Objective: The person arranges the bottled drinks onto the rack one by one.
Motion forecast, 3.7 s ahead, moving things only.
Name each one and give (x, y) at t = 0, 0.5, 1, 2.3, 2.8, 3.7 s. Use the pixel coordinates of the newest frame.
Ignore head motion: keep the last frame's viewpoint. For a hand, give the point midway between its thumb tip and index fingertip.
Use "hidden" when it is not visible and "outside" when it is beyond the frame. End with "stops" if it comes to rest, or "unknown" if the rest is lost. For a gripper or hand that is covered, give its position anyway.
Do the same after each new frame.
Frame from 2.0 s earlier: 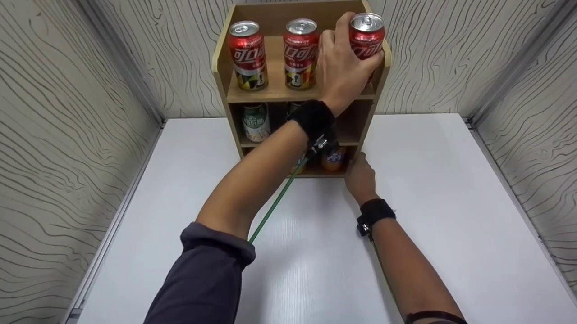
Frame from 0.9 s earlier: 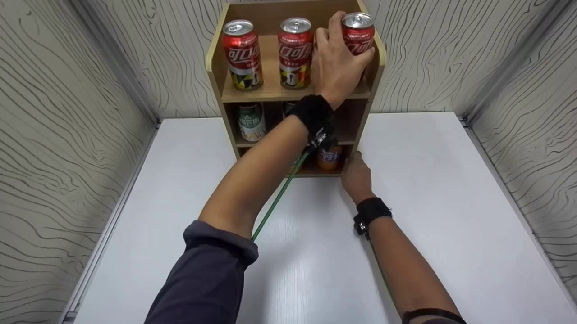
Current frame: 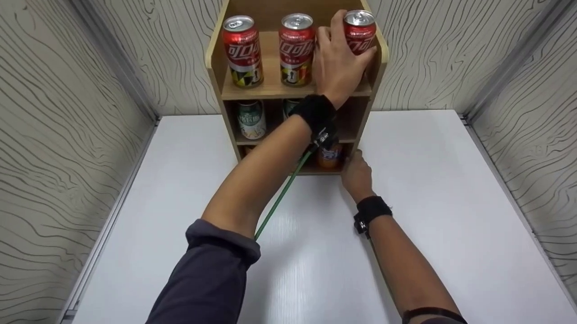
left hand: (366, 39) (365, 41) (366, 38) (336, 79) (321, 112) (298, 161)

